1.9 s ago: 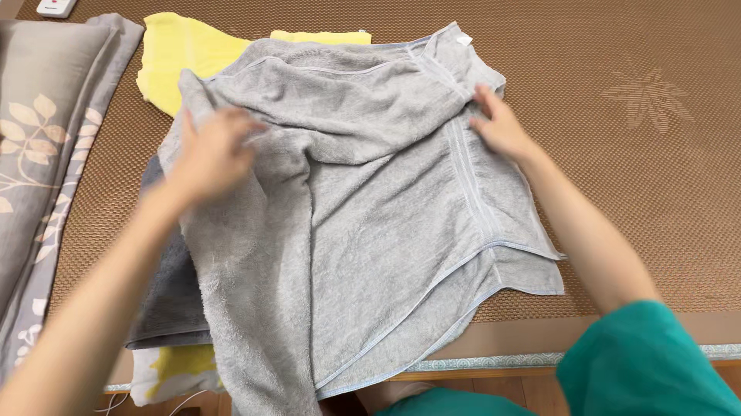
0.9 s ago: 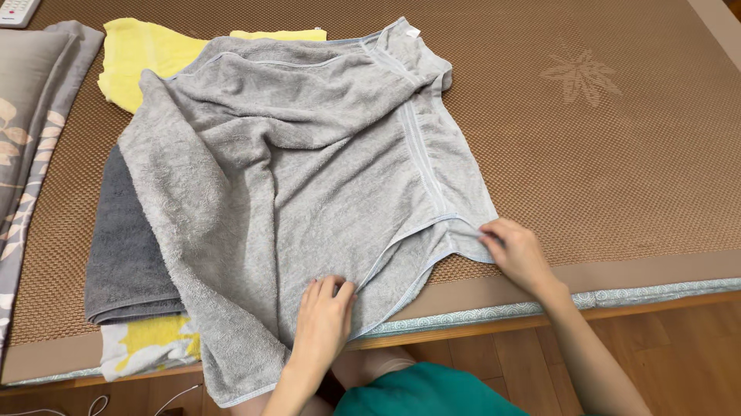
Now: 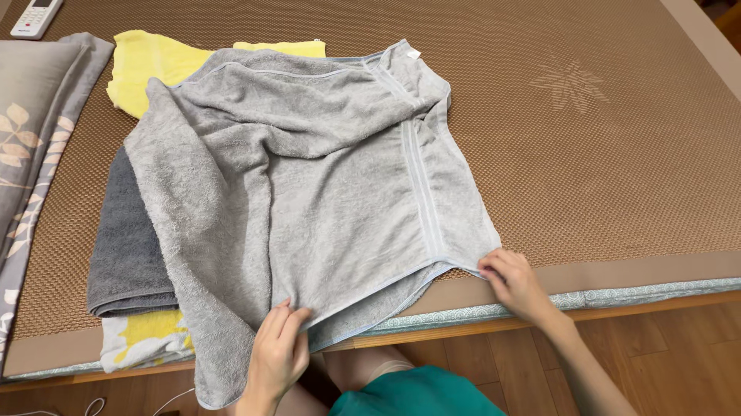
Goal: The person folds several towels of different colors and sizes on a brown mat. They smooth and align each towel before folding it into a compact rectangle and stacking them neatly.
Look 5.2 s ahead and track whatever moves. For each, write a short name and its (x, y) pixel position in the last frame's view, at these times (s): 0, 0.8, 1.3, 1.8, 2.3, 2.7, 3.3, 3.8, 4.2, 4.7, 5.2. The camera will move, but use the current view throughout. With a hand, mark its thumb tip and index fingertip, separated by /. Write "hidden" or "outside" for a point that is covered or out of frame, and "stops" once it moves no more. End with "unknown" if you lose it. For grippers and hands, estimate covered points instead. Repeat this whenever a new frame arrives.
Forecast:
light gray towel: (307, 206) (304, 216) (316, 216) (321, 217) (322, 221) (333, 210) (332, 214) (345, 214) (352, 216) (356, 221) (360, 212)
left hand: (299, 328)/(308, 311) (436, 284)/(440, 245) (418, 319)/(426, 303) (431, 320)/(450, 302) (438, 323)/(451, 303) (489, 301)/(502, 281) (441, 331)/(454, 315) (254, 163)/(240, 147) (245, 130)/(231, 123) (218, 94)/(222, 73) (201, 106)/(195, 102)
right hand: (482, 272)/(482, 262) (462, 286)/(456, 281) (444, 89)/(447, 95) (428, 63)/(435, 69) (380, 86)/(381, 79) (401, 27)/(410, 1) (412, 61)/(415, 50) (357, 84)/(349, 73) (351, 89)/(352, 78) (352, 86)/(355, 82) (361, 35)/(367, 32)

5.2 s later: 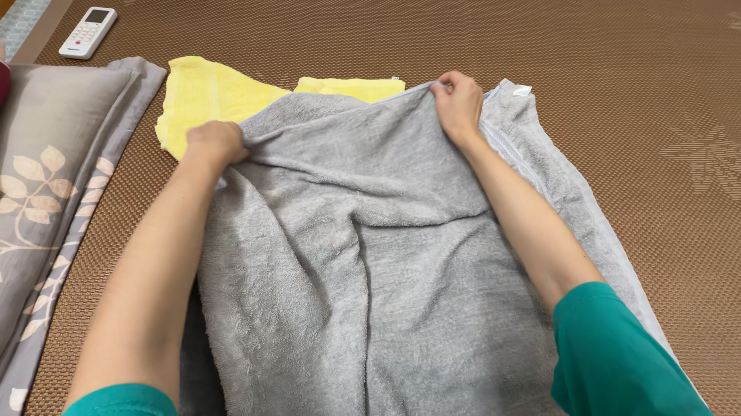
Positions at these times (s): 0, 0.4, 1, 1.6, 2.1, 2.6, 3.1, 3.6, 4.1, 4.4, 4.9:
light gray towel: (399, 260) (382, 244) (393, 256) (393, 256) (393, 256) (392, 261) (386, 265) (393, 291) (388, 291) (376, 253) (358, 174)
left hand: (242, 152)/(235, 145) (136, 77)/(127, 70) (328, 339)/(338, 309) outside outside outside outside outside outside (106, 393)/(139, 376) (147, 101)/(160, 105)
right hand: (434, 85)/(441, 82) (427, 81)/(429, 82) (440, 272)/(427, 249) outside outside outside/(531, 387) (688, 389)/(675, 359) outside outside/(668, 406) (719, 237)/(703, 227) (541, 78)/(543, 86)

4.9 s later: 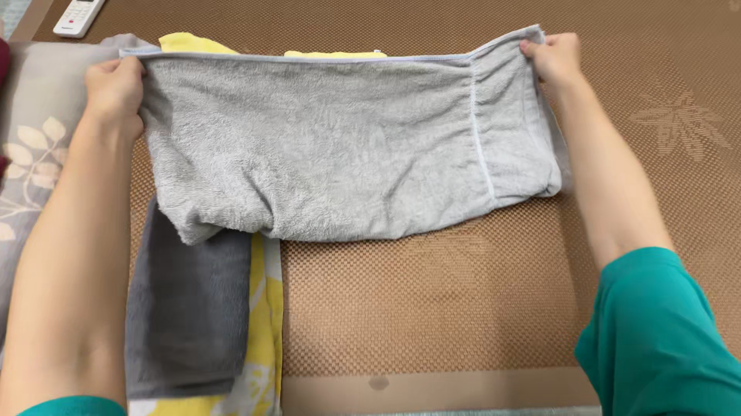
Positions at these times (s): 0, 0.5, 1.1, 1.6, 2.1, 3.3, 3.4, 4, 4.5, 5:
light gray towel: (347, 144) (353, 151) (362, 134) (371, 139) (318, 199) (337, 240) (339, 236) (347, 229) (349, 223) (349, 234)
left hand: (139, 63)/(152, 67) (180, 80)/(184, 84) (172, 112)/(180, 127) (185, 141)/(191, 142) outside (171, 148)/(126, 153) (169, 148)/(133, 123) (200, 156)/(185, 117) (189, 95)/(185, 92) (273, 164)/(262, 131)
right hand: (521, 44)/(524, 52) (497, 64)/(494, 79) (462, 122)/(469, 92) (515, 176)/(499, 142) (594, 262)/(575, 229) (520, 153)/(513, 158) (533, 150)/(525, 146) (526, 157)/(516, 124) (497, 153)/(498, 150) (453, 196)/(463, 167)

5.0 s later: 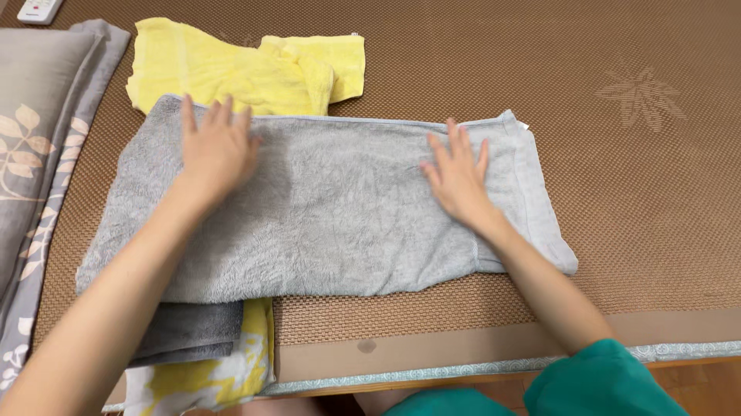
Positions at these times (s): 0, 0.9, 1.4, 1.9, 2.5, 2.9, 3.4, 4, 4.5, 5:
light gray towel: (330, 206) (381, 197) (406, 195) (394, 210) (390, 216) (394, 208) (429, 204) (443, 198) (435, 201) (414, 216)
left hand: (253, 138)/(240, 107) (238, 192)/(228, 142) (360, 271)/(383, 237) (273, 322)/(274, 281) (272, 329)/(275, 282) (273, 284)/(255, 258) (367, 259)/(352, 214) (440, 312)/(439, 270) (394, 277)/(342, 247) (384, 296)/(375, 247)
right hand: (426, 165)/(435, 138) (408, 230)/(402, 208) (405, 200)/(397, 195) (354, 251)/(372, 206) (330, 139)/(341, 112) (317, 203)/(328, 163) (392, 172)/(375, 163) (392, 169)/(400, 129) (369, 171)/(381, 139) (414, 172)/(416, 154)

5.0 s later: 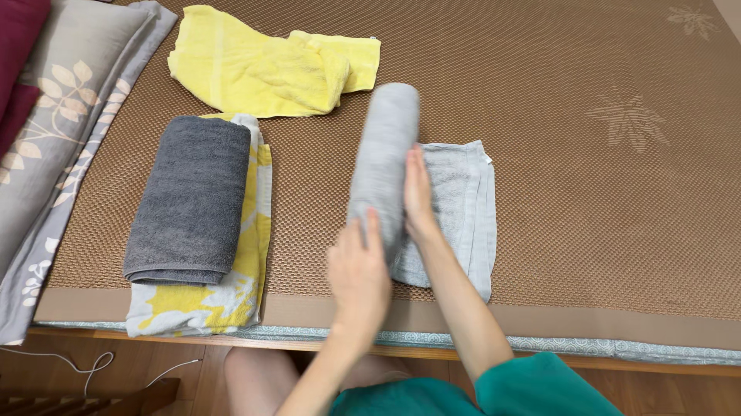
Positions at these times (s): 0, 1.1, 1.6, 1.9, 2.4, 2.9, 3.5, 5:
light gray towel: (408, 196) (371, 197) (390, 202) (393, 203) (392, 208) (303, 220) (286, 223) (283, 231)
plain yellow towel: (270, 67) (270, 67) (270, 67) (270, 67) (270, 67) (270, 67) (270, 67) (444, 88)
left hand: (371, 258)/(367, 209) (374, 278)/(333, 222) (425, 306)/(401, 247) (415, 283)/(397, 243) (396, 284)/(366, 225) (305, 300)/(265, 251) (320, 274)/(286, 242) (325, 249)/(302, 227)
right hand: (410, 153)/(415, 141) (400, 179)/(416, 155) (378, 193)/(387, 154) (376, 179)/(391, 138) (390, 175)/(404, 144) (296, 197)/(311, 159) (272, 202)/(276, 162) outside

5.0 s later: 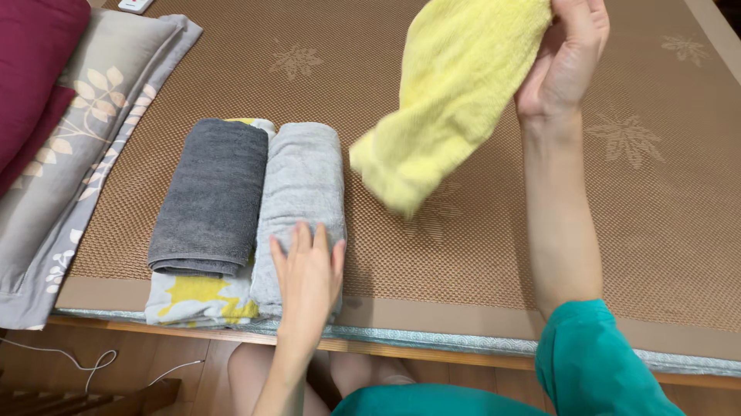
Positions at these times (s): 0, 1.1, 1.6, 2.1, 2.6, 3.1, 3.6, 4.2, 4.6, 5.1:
plain yellow towel: (457, 92) (403, 153) (401, 98) (386, 48) (327, 193) (326, 203) (322, 205) (429, 200) (439, 204) (432, 207)
left hand: (339, 243)/(317, 222) (382, 92)/(368, 83) unknown
right hand: outside (431, 146)/(426, 151) (494, 107)/(485, 99) (639, 25)/(632, 36) (514, 257)/(497, 242) (462, 297)/(456, 273) (426, 289)/(422, 272) (509, 248)/(501, 236) (449, 217)/(447, 195) (488, 143)/(496, 144)

